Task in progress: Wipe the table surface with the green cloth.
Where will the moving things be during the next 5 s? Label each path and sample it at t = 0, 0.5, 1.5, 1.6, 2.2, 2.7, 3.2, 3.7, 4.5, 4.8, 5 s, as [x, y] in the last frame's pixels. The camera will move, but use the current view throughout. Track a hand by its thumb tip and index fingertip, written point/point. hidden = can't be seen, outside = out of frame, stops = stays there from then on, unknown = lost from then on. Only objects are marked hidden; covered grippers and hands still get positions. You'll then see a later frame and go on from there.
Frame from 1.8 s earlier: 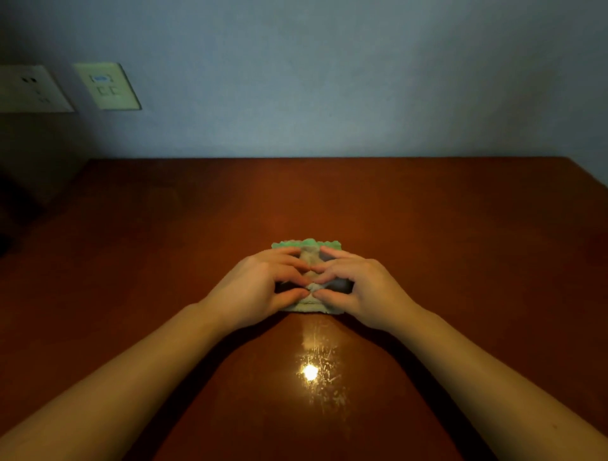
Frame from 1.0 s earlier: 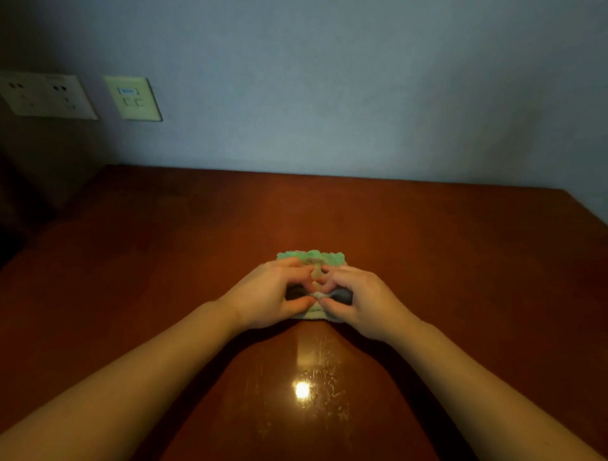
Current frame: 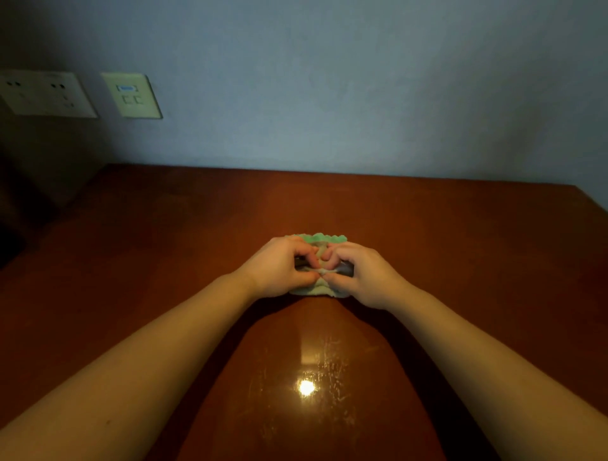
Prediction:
folded green cloth: [318, 265] [319, 249] [317, 254] [317, 246] [317, 236] [317, 239] [319, 235] [318, 221] [320, 210] [322, 198] [321, 197]
left hand: [319, 277]/[320, 271] [321, 258]/[320, 252] [317, 268]/[316, 264] [317, 257]/[316, 253] [319, 245]/[318, 242] [317, 247]/[318, 243] [319, 244]/[321, 239] [318, 230]/[322, 225] [322, 216]/[322, 213] [319, 203]/[321, 202] [320, 201]/[322, 200]
right hand: [321, 278]/[330, 276] [321, 259]/[328, 255] [320, 264]/[327, 263] [319, 255]/[327, 255] [320, 246]/[327, 243] [321, 249]/[325, 248] [323, 245]/[328, 244] [324, 228]/[327, 227] [326, 216]/[329, 216] [326, 203]/[328, 202] [326, 203]/[328, 203]

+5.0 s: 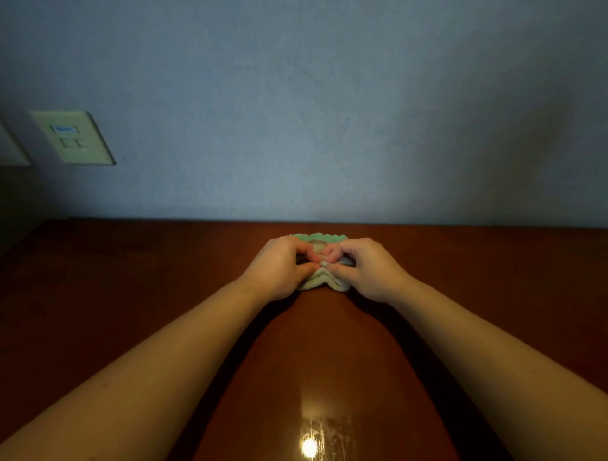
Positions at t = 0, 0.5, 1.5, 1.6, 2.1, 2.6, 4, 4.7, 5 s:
folded green cloth: [320, 261] [322, 248] [357, 232] [358, 233] [368, 267] [366, 264] [371, 281] [373, 304] [373, 298]
left hand: [318, 267]/[321, 265] [320, 254]/[320, 254] [353, 236]/[351, 237] [356, 239]/[356, 239] [360, 277]/[366, 273] [362, 272]/[367, 267] [367, 290]/[366, 287] [366, 315]/[365, 312] [370, 306]/[369, 304]
right hand: [326, 268]/[329, 270] [327, 255]/[330, 254] [360, 236]/[364, 235] [363, 238]/[369, 238] [373, 275]/[378, 276] [373, 272]/[377, 271] [377, 289]/[381, 290] [380, 315]/[381, 315] [377, 305]/[379, 305]

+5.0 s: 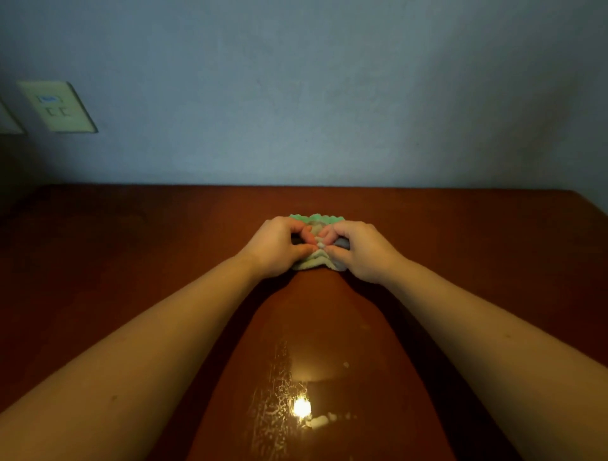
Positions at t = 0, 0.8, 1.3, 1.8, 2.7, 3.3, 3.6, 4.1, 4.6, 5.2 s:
folded green cloth: [318, 242] [319, 246] [316, 252] [314, 264] [312, 291] [310, 309] [309, 313] [310, 316] [309, 309] [306, 332]
left hand: [316, 249]/[314, 247] [317, 252]/[315, 251] [315, 257]/[313, 255] [310, 270]/[309, 269] [308, 299]/[308, 298] [304, 317]/[309, 312] [295, 330]/[305, 317] [300, 327]/[311, 315] [303, 319]/[313, 307] [302, 358]/[312, 330]
right hand: [322, 249]/[324, 248] [322, 251]/[324, 251] [319, 257]/[321, 257] [319, 271]/[320, 273] [319, 300]/[319, 303] [317, 322]/[317, 320] [323, 338]/[320, 326] [327, 338]/[328, 334] [321, 331]/[327, 324] [322, 357]/[327, 353]

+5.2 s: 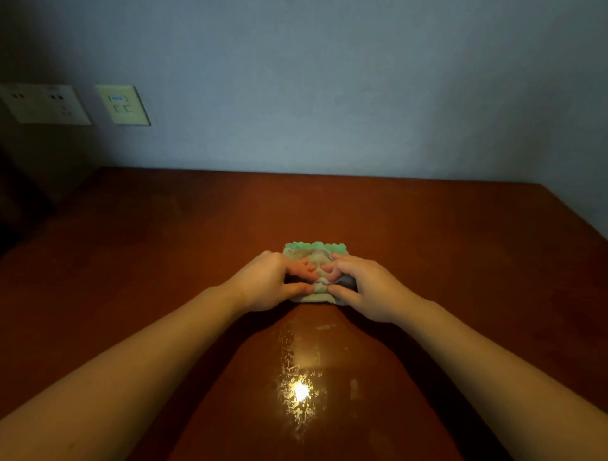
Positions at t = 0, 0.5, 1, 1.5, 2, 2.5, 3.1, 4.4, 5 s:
folded green cloth: [316, 273] [318, 279] [321, 268] [320, 262] [321, 268] [319, 293] [318, 315] [318, 329] [317, 312]
left hand: [313, 289]/[320, 273] [314, 293]/[322, 278] [321, 279]/[326, 269] [319, 273]/[323, 262] [322, 276]/[325, 267] [318, 308]/[322, 298] [311, 330]/[321, 315] [315, 345]/[321, 329] [318, 322]/[320, 318]
right hand: [328, 290]/[331, 287] [331, 296]/[332, 292] [332, 280]/[326, 271] [331, 274]/[327, 268] [330, 278]/[327, 276] [331, 305]/[328, 302] [333, 331]/[328, 327] [334, 346]/[327, 343] [329, 322]/[325, 320]

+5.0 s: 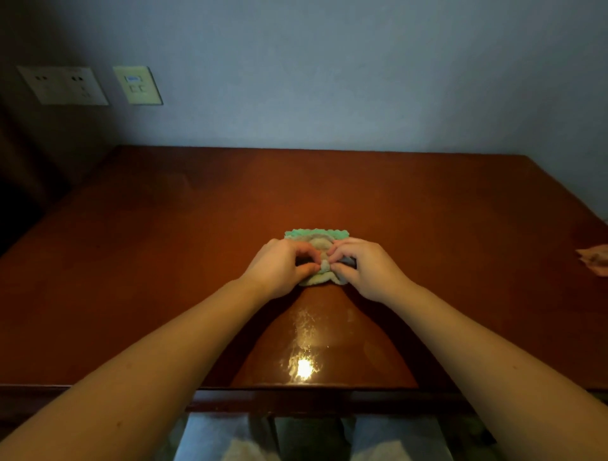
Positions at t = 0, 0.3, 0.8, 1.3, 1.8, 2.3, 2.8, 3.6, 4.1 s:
folded green cloth: [319, 258] [318, 276] [317, 275] [317, 278] [316, 291] [314, 310] [311, 327] [307, 331] [305, 351]
left hand: [320, 265]/[322, 262] [316, 287]/[318, 282] [317, 286]/[320, 282] [319, 287]/[321, 281] [316, 302]/[318, 298] [311, 322]/[314, 316] [306, 342]/[311, 335] [306, 343]/[309, 335] [302, 363]/[305, 354]
right hand: [330, 266]/[327, 265] [331, 289]/[326, 286] [329, 286]/[325, 283] [329, 286]/[325, 284] [327, 302]/[323, 301] [327, 326]/[322, 323] [327, 346]/[319, 341] [322, 348]/[312, 343] [321, 365]/[312, 361]

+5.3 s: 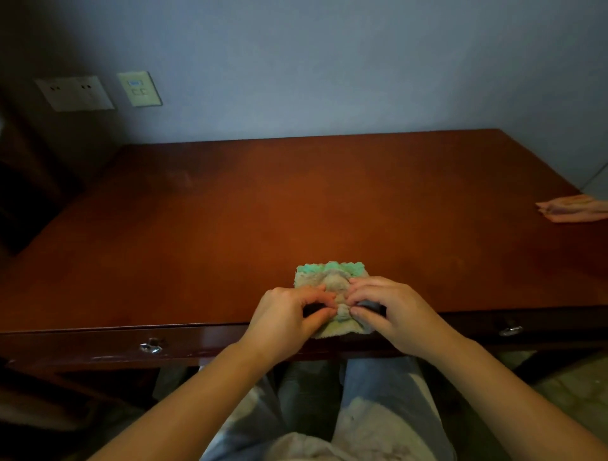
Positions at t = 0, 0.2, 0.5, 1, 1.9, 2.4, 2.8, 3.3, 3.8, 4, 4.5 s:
folded green cloth: [334, 299] [346, 294] [347, 288] [342, 276] [339, 256] [339, 241] [338, 240] [334, 245] [333, 237] [333, 229] [335, 232]
left hand: [334, 309]/[336, 301] [343, 303]/[346, 295] [346, 297]/[346, 292] [339, 285]/[340, 278] [338, 264]/[340, 259] [339, 250]/[340, 247] [338, 249]/[339, 244] [332, 254]/[334, 250] [333, 244]/[332, 240] [334, 235]/[334, 232] [333, 240]/[334, 236]
right hand: [352, 311]/[342, 303] [362, 307]/[352, 299] [365, 305]/[354, 299] [362, 292]/[352, 285] [354, 267]/[347, 261] [354, 249]/[349, 247] [352, 248]/[347, 245] [350, 257]/[346, 255] [348, 247]/[340, 243] [347, 239]/[340, 234] [348, 244]/[341, 240]

